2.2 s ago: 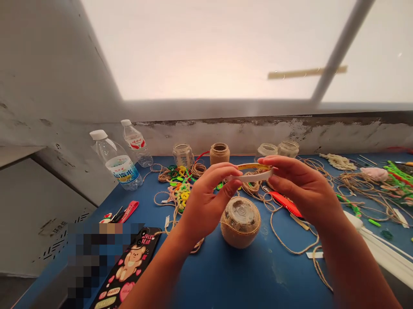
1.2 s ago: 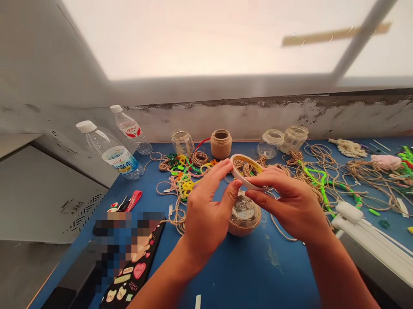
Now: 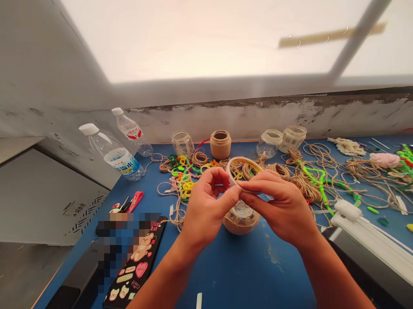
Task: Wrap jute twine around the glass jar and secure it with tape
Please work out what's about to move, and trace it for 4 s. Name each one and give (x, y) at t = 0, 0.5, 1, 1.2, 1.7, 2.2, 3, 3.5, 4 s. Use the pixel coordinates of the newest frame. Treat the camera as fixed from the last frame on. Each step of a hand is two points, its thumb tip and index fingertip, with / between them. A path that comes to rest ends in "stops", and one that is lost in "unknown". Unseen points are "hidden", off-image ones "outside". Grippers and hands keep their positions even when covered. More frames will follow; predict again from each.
white tape roll with yellow core: (246, 174) (250, 170) (246, 172) (248, 178) (256, 176) (246, 184) (249, 189) (246, 178) (267, 172)
long strip of white tape: hidden hidden hidden hidden (216, 182) (223, 186) (233, 190) (227, 192) (219, 194)
left hand: (241, 186)/(230, 182) (238, 187)/(235, 164) (235, 181)/(232, 183) (222, 173)/(219, 176) (170, 157)/(166, 162) (239, 193)/(243, 187) (239, 189)/(241, 188) (243, 194)/(246, 201) (236, 190)/(238, 189)
right hand: (238, 193)/(230, 188) (240, 189)/(236, 181) (241, 186)/(237, 183) (246, 184)/(245, 178) (253, 186)/(249, 176) (240, 195)/(234, 189) (242, 192)/(237, 190) (251, 189)/(245, 199) (276, 164)/(275, 173)

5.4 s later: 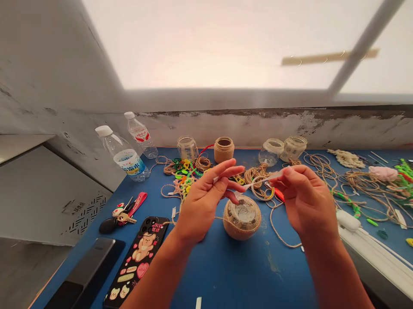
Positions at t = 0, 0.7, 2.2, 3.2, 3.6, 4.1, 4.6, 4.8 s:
twine-wrapped glass jar: (242, 218) (242, 218) (231, 189) (226, 191) stops
long strip of white tape: (253, 182) (273, 170) (278, 195) (238, 185) (237, 190) (245, 203) (232, 191) (230, 192)
left hand: (230, 177)/(238, 162) (233, 178)/(235, 168) (237, 197)/(225, 171) (217, 188)/(221, 190) (227, 189)/(212, 193) (238, 203)/(217, 203) (229, 190)/(215, 194) (227, 193)/(213, 196)
right hand: (280, 169)/(282, 175) (323, 158)/(330, 166) (300, 166)/(307, 159) (252, 177)/(262, 178) (250, 184)/(259, 189) (247, 197)/(240, 192) (235, 190)/(239, 196) (232, 193)/(236, 198)

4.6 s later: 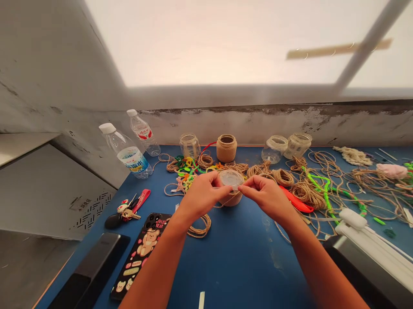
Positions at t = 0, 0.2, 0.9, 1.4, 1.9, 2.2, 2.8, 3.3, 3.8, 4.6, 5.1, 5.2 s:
left hand: (233, 187)/(218, 191) (230, 190)/(216, 193) (228, 189)/(219, 193) (223, 190)/(225, 184) (218, 185)/(220, 189) (214, 183)/(219, 186) (227, 189)/(209, 189) (226, 193)/(214, 193) (224, 192)/(218, 195) (220, 188)/(217, 192) (227, 190)/(219, 191) (226, 190)/(219, 191)
right hand: (238, 187)/(242, 193) (235, 190)/(239, 195) (234, 193)/(240, 199) (248, 191)/(255, 195) (252, 197)/(257, 202) (250, 199)/(255, 203) (236, 192)/(241, 197) stops

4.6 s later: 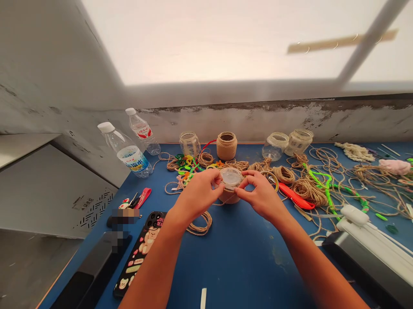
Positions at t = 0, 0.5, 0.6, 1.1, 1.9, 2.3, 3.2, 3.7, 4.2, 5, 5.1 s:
left hand: (221, 186)/(217, 190) (227, 188)/(220, 189) (227, 188)/(220, 189) (223, 186)/(219, 188) (219, 187)/(221, 191) (220, 185)/(222, 187) (227, 195)/(227, 199) (221, 187)/(223, 192) (221, 189)/(222, 195) (226, 190)/(224, 197) (226, 190)/(224, 197)

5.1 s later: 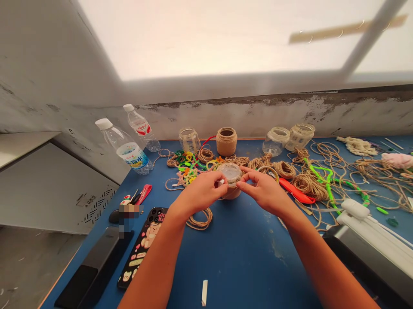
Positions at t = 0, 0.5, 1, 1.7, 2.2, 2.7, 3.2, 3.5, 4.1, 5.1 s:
left hand: (226, 186)/(224, 192) (229, 185)/(224, 190) (229, 184)/(225, 186) (228, 183)/(231, 177) (228, 182)/(237, 179) (231, 184)/(237, 186) (233, 184)/(235, 187) (233, 184)/(235, 187) (232, 185)/(232, 188) (237, 183)/(234, 187)
right hand: (238, 183)/(242, 190) (236, 183)/(240, 189) (234, 184)/(240, 189) (242, 187)/(241, 189) (241, 181)/(240, 182) (241, 191)/(239, 192) (241, 182)/(240, 183) (243, 185)/(242, 185) (243, 190)/(243, 190) (240, 180)/(239, 181)

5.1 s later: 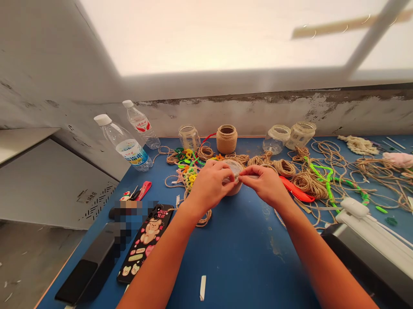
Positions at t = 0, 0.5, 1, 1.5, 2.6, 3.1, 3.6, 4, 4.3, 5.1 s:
left hand: (236, 181)/(233, 184) (235, 181)/(235, 176) (237, 187)/(238, 171) (231, 190)/(240, 176) (221, 183)/(236, 175) (222, 183)/(236, 176) (221, 182)/(236, 178) (223, 184)/(237, 178) (227, 186)/(238, 178) (227, 188)/(239, 177)
right hand: (240, 178)/(239, 178) (243, 176)/(243, 175) (244, 175)/(244, 176) (245, 181)/(241, 182) (242, 178)/(243, 175) (243, 176)/(245, 171) (244, 173)/(246, 166) (248, 167)/(244, 164) (247, 177)/(245, 175) (244, 177)/(246, 178)

